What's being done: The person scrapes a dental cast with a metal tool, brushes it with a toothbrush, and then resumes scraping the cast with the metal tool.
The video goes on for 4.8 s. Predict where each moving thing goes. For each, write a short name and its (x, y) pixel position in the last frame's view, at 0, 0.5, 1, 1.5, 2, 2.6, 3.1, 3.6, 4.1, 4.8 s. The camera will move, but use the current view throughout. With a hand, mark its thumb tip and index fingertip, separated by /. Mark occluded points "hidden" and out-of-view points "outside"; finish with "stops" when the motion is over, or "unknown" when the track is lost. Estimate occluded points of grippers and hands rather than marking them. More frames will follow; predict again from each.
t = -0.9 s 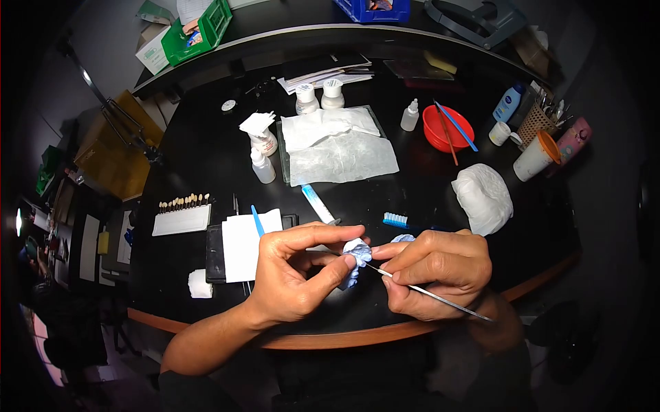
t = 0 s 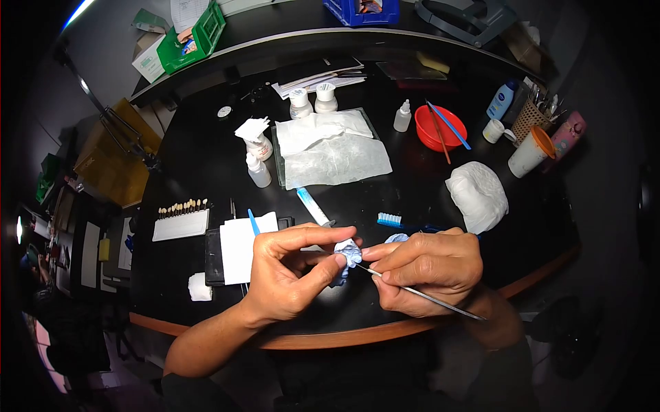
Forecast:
left hand: (341, 258)/(353, 232) (344, 259)/(352, 229) (345, 262)/(354, 231) (344, 262)/(352, 228) (343, 261)/(351, 230) (344, 259)/(349, 228) (339, 256)/(345, 229) (337, 259)/(343, 230) (347, 265)/(346, 231) (352, 275)/(339, 250)
right hand: (377, 281)/(389, 279) (379, 279)/(393, 281) (382, 277)/(398, 283) (379, 280)/(398, 283) (379, 278)/(394, 280) (379, 278)/(397, 280) (377, 278)/(390, 277) (382, 275)/(396, 277) (384, 266)/(397, 269) (383, 267)/(397, 271)

